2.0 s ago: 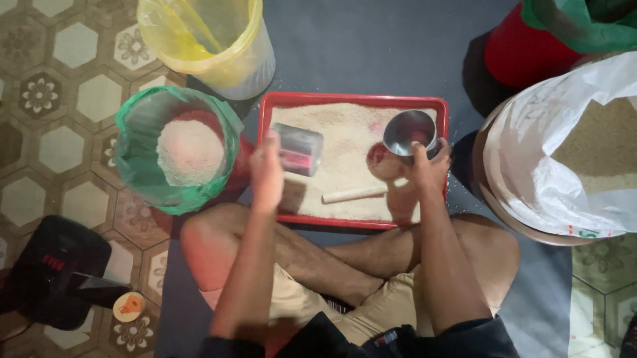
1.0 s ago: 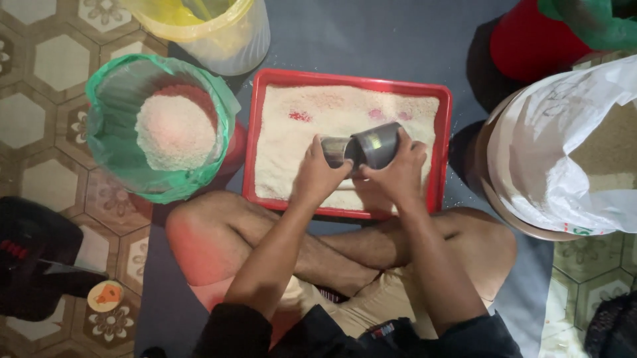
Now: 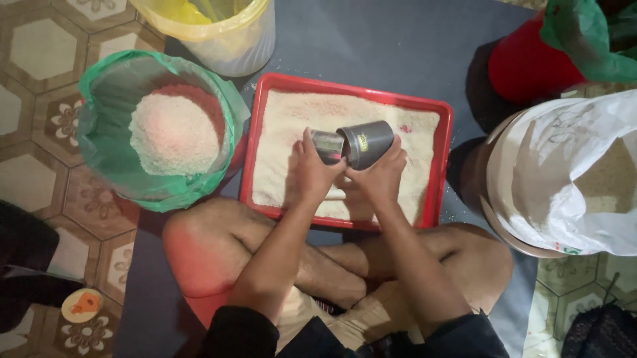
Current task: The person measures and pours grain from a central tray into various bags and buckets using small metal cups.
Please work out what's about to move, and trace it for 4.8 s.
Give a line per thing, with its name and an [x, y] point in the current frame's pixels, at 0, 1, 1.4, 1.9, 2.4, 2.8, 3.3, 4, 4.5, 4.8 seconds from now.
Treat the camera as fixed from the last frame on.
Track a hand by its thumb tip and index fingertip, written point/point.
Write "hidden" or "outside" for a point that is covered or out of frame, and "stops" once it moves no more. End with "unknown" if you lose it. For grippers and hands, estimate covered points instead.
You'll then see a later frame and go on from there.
small metal cup: [326, 146] [327, 165] [319, 147] [304, 157] [297, 156] [349, 192] [366, 165] stops
large metal cup with yellow label: [366, 143] [368, 164] [380, 152] [393, 152] [393, 152] [400, 150] [425, 149] [448, 148] [422, 147] [426, 147]
white leveling stick: [340, 194] [340, 194] [340, 194] [360, 182] [412, 180] [412, 180] [412, 180] [396, 166] [384, 155] [350, 193]
left hand: [342, 163]/[305, 131] [342, 183]/[303, 150] [344, 164]/[291, 132] [323, 176]/[286, 137] [307, 168]/[282, 136] [354, 213]/[367, 183] [363, 194]/[386, 173] [361, 140]/[349, 141] [334, 143]/[332, 137] [304, 172]/[303, 167]
right hand: [346, 172]/[397, 137] [344, 188]/[398, 160] [382, 157]/[386, 164] [377, 197]/[377, 193] [415, 168]/[417, 177] [408, 165]/[411, 166] [426, 166]/[422, 165] [439, 165]/[447, 153] [415, 169]/[453, 152] [408, 175]/[458, 153]

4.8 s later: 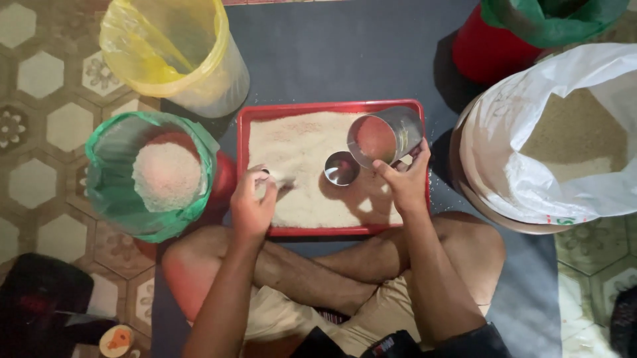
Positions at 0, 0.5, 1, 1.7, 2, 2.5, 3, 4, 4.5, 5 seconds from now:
left hand: [273, 179]/[269, 174] [288, 178]/[287, 170] [288, 179]/[280, 168] [288, 177]/[279, 167] [287, 177]/[279, 167] [287, 178]/[279, 168] [288, 178]/[279, 167] [291, 179]/[284, 168] stops
right hand: [374, 166]/[420, 137] [364, 170]/[420, 139] [362, 172]/[422, 136] [364, 175]/[418, 137] [365, 176]/[420, 136] [361, 175]/[420, 138] stops

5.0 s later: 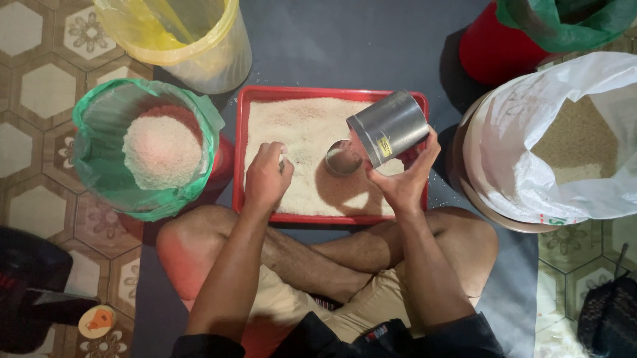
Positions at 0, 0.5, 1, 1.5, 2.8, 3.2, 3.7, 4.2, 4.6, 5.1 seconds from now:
large metal cup with yellow label: [389, 127] [388, 127] [388, 127] [387, 126] [385, 126] [383, 127] [382, 127] [379, 127] [372, 130] [398, 121]
right hand: [359, 163]/[428, 126] [360, 162]/[428, 125] [361, 162]/[429, 125] [360, 162]/[429, 126] [360, 163]/[428, 125] [359, 163]/[428, 124] [357, 164]/[425, 125] [356, 164]/[422, 126] [351, 165]/[416, 126] [379, 154]/[439, 125]

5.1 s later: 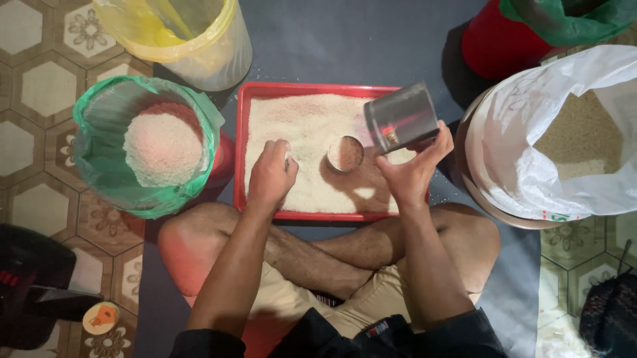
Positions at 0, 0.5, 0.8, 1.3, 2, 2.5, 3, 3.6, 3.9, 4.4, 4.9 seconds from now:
small metal cup: [344, 155] [344, 155] [344, 155] [344, 155] [343, 157] [333, 158] [165, 146] [157, 147] [153, 139] [146, 133] [143, 138]
large metal cup with yellow label: [401, 118] [418, 121] [416, 123] [420, 118] [384, 127] [399, 126] [400, 132] [401, 132] [398, 128] stops
white leveling stick: [288, 156] [292, 169] [321, 165] [348, 158] [351, 186] stops
left hand: [289, 159]/[287, 149] [302, 189]/[291, 187] [331, 191]/[317, 166] [351, 187]/[346, 161] [359, 185]/[326, 147] [345, 178]/[310, 136] [175, 161]/[102, 140] [130, 155]/[104, 147] [129, 148]/[112, 136] [117, 134]/[98, 128] [99, 144]/[94, 133]
right hand: [382, 151]/[443, 122] [388, 145]/[455, 129] [385, 145]/[454, 130] [387, 143]/[459, 128] [395, 133]/[421, 139] [412, 134]/[430, 136] [412, 137]/[416, 131] [410, 134]/[414, 133] [413, 138]/[423, 134] [407, 130]/[428, 131] [406, 130]/[431, 132]

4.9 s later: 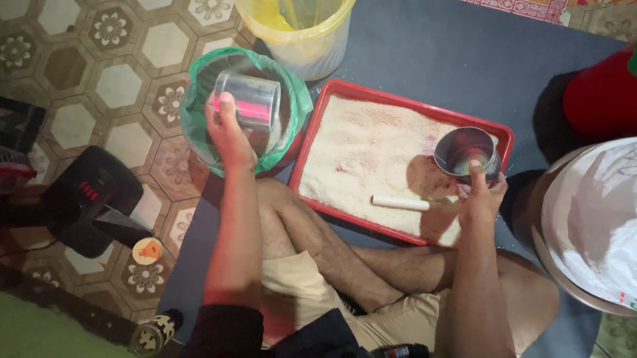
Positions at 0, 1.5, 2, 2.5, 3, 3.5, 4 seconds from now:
left hand: [222, 94]/[218, 86] [217, 89]/[223, 83] [215, 85]/[224, 78] [209, 94]/[232, 81] [191, 74]/[208, 72] [188, 73]/[214, 71] [200, 93]/[220, 78]

